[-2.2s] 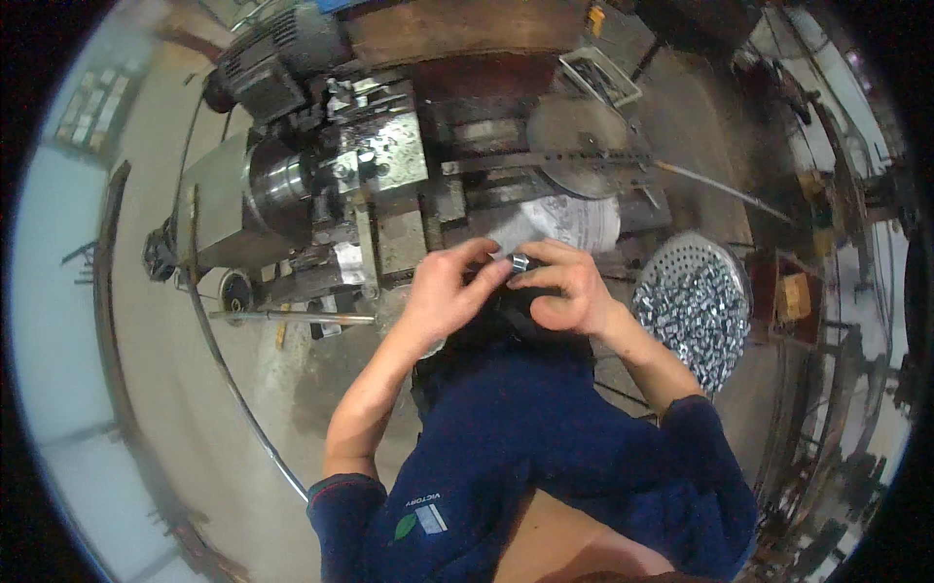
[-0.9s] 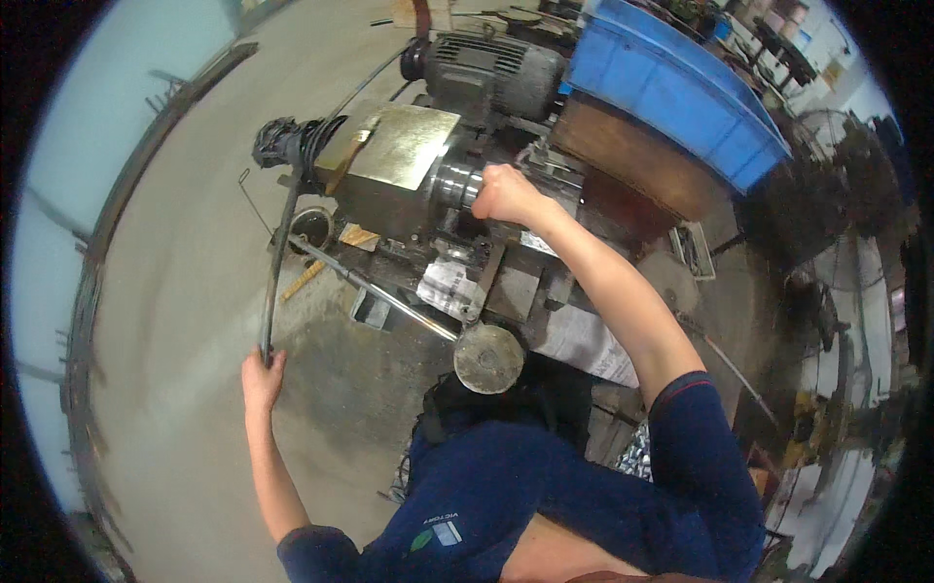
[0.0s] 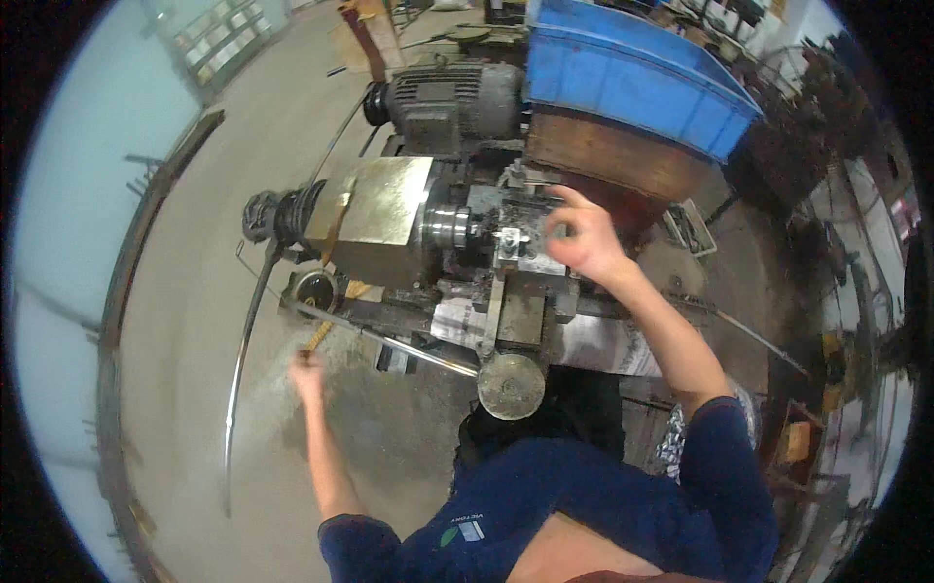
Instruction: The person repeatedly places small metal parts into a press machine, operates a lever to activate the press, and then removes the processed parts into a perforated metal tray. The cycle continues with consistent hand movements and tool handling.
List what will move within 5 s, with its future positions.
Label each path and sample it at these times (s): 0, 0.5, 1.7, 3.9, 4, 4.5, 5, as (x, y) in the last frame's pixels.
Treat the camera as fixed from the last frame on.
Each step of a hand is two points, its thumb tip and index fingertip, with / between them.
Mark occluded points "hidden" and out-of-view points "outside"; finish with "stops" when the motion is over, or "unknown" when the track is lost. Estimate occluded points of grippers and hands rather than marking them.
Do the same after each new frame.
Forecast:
long curved steel lever: (250, 321) (250, 321) (250, 321) (259, 325) (267, 328) (290, 307) (285, 296)
straight steel lever on disc: (759, 340) (766, 339) (708, 413) (760, 342) stops
left hand: (318, 353)/(310, 350) (363, 358)/(354, 353) (333, 316)/(331, 318) (264, 391)/(254, 398) (272, 399)/(264, 402) (317, 413)/(301, 410) (301, 364)/(298, 362)
right hand: (555, 239)/(553, 228) (742, 326)/(746, 308) (701, 421)/(710, 415) (479, 256)/(481, 240) (479, 257)/(482, 240) (520, 235)/(526, 224) (700, 105)/(694, 76)

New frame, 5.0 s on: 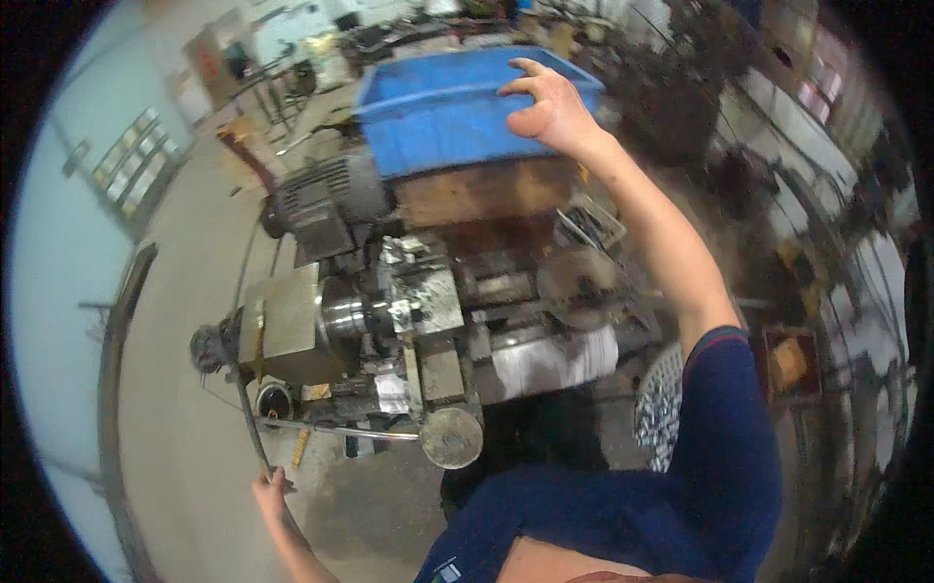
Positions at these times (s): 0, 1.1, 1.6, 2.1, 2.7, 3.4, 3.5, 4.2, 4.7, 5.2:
long curved steel lever: (248, 415) (231, 407) (260, 463) (260, 463) (260, 463) (261, 444) (259, 443) (233, 446) stops
straight steel lever on disc: (701, 295) (701, 295) (701, 295) (701, 295) (701, 295) (701, 295) (701, 295) (701, 295) (707, 296) (691, 356)
small shiny metal sleeve: hidden hidden (526, 358) (479, 362) (400, 339) (387, 326) (385, 324) (376, 313) stops
left hand: (280, 470)/(278, 470) (268, 467)/(267, 467) (465, 358)/(475, 362) (470, 367)/(468, 361) (362, 415)/(363, 397) (302, 520)/(295, 526) (290, 524)/(285, 527) (338, 459)/(323, 454) (329, 450)/(320, 445) (293, 420)/(293, 421)
right hand: (519, 116)/(506, 90) (654, 385)/(661, 380) (551, 396)/(528, 378) (500, 400)/(478, 382) (428, 356)/(409, 349) (376, 318)/(381, 312) (380, 320)/(386, 313) (515, 289)/(509, 276) (685, 300)/(685, 280) (687, 366)/(692, 359)

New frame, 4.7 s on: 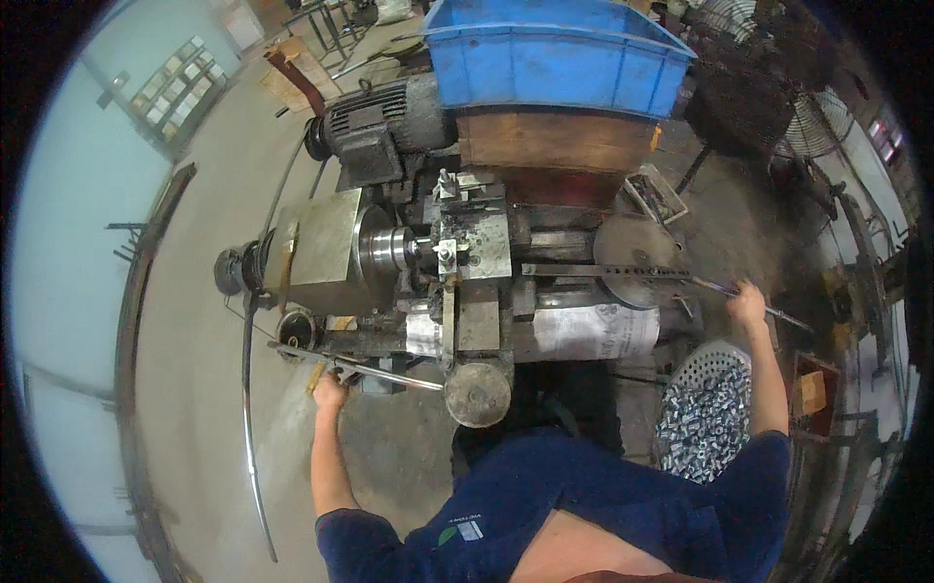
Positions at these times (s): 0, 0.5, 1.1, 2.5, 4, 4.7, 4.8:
long curved steel lever: (247, 364) (247, 364) (247, 364) (247, 364) (267, 364) (271, 355) (271, 345)
straight steel lever on disc: (756, 305) (726, 361) (701, 391) (752, 306) stops
small shiny metal sleeve: (422, 245) (422, 245) (422, 245) (422, 245) hidden outside hidden
left hand: (346, 380)/(338, 374) (314, 346)/(314, 347) (321, 347)/(322, 347) (374, 385)/(364, 387) (290, 421)/(281, 433) (299, 411)/(299, 411) (298, 409)/(297, 409)
right hand: (733, 301)/(737, 281) (719, 369)/(725, 363) (692, 401)/(703, 388) (660, 359)/(661, 342) (425, 267)/(427, 252) (564, 45)/(551, 9) (590, 36)/(579, 2)

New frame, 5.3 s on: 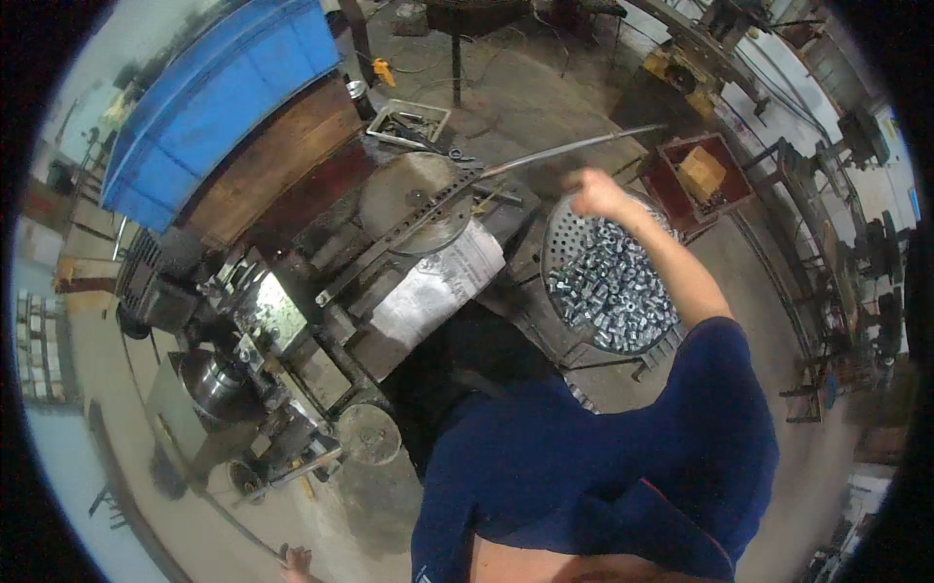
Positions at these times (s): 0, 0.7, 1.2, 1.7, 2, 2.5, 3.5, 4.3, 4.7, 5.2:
long curved steel lever: (222, 510) (242, 522) (242, 517) (253, 529) (257, 525) (239, 534) stops
straight steel lever on disc: (572, 146) (572, 146) (572, 146) (572, 146) (572, 146) (572, 146) (586, 170) (575, 259) (571, 147) (555, 144)
metal tool carriage: (269, 312) (269, 312) (269, 312) (269, 312) (269, 312) (269, 312) (298, 295) (267, 325) stops
small shiny metal sleeve: hidden hidden (299, 276) hidden hidden hidden (253, 344) stops
left hand: (284, 552)/(287, 545) (292, 550)/(290, 546) (302, 550)/(298, 554) (336, 571)/(333, 577) (323, 561)/(323, 569) (289, 581)/(282, 581) (263, 500)/(269, 499) (263, 481)/(264, 481) (262, 475)/(267, 475) (324, 466)/(317, 475)
right hand: (573, 200)/(570, 189) (588, 243)/(594, 233) (320, 320)/(292, 314) (256, 361)/(250, 352) (246, 365)/(246, 354) (250, 359)/(243, 350) (576, 175)/(579, 168) (581, 271)/(581, 247) (567, 151)/(565, 124) (541, 258)/(534, 227)

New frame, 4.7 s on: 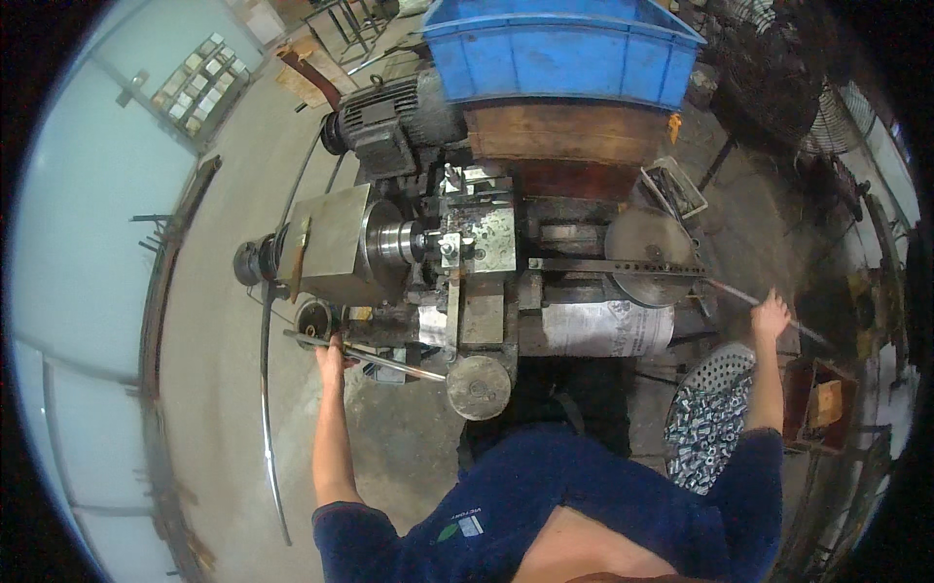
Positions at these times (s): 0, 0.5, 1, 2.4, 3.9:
long curved steel lever: (264, 354) (264, 354) (264, 354) (285, 349) (285, 363)
left hand: (336, 332)/(337, 335) (381, 369)/(367, 370) (386, 381)/(374, 372) (313, 423)/(302, 429) (397, 340)/(386, 330)
right hand: (761, 310)/(774, 288) (687, 373)/(701, 346) (691, 347)/(695, 327) (431, 263)/(430, 253) (752, 363)/(752, 358)

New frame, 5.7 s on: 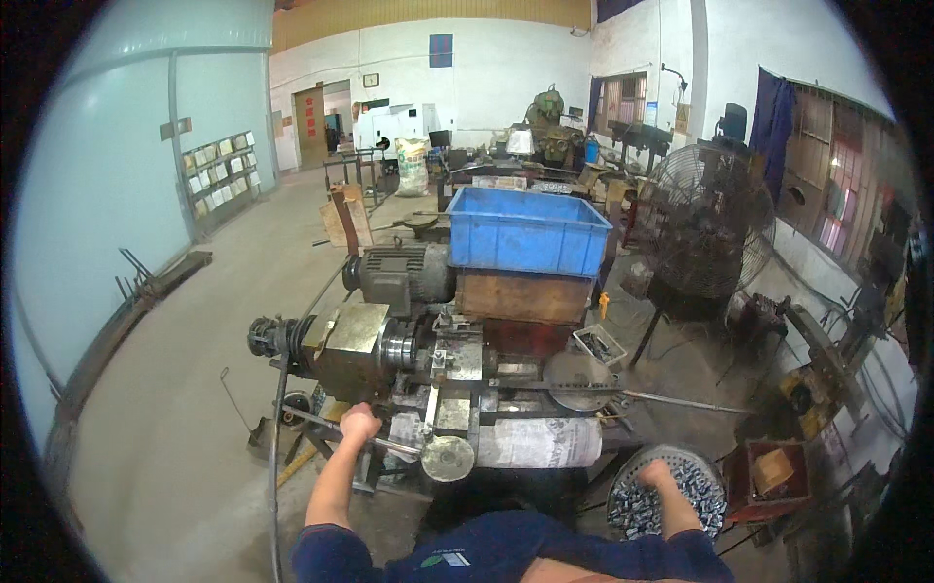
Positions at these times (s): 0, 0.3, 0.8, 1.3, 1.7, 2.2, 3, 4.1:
long curved steel lever: (276, 423) (276, 423) (276, 423) (274, 431) (276, 431) (246, 405) (239, 415) (239, 415)
straight steel lever on disc: (689, 404) (689, 404) (689, 404) (689, 404) (689, 404) (689, 404) (686, 402) (642, 473)
small shiny metal sleeve: hidden hidden (572, 393) hidden hidden hidden (418, 376) hidden
left hand: (377, 420)/(367, 417) (374, 417)/(366, 415) (376, 420)/(373, 416) (268, 483)/(258, 478) (281, 497)/(269, 497) (204, 470)/(202, 468) (332, 471)/(328, 465) (318, 425)/(314, 426)
right hand: (641, 475)/(645, 474) (647, 470)/(654, 469) (576, 405)/(561, 393) (435, 366)/(429, 362) (419, 358)/(423, 355) (423, 356)/(426, 353) (660, 407)/(663, 395) (640, 486)/(650, 480)

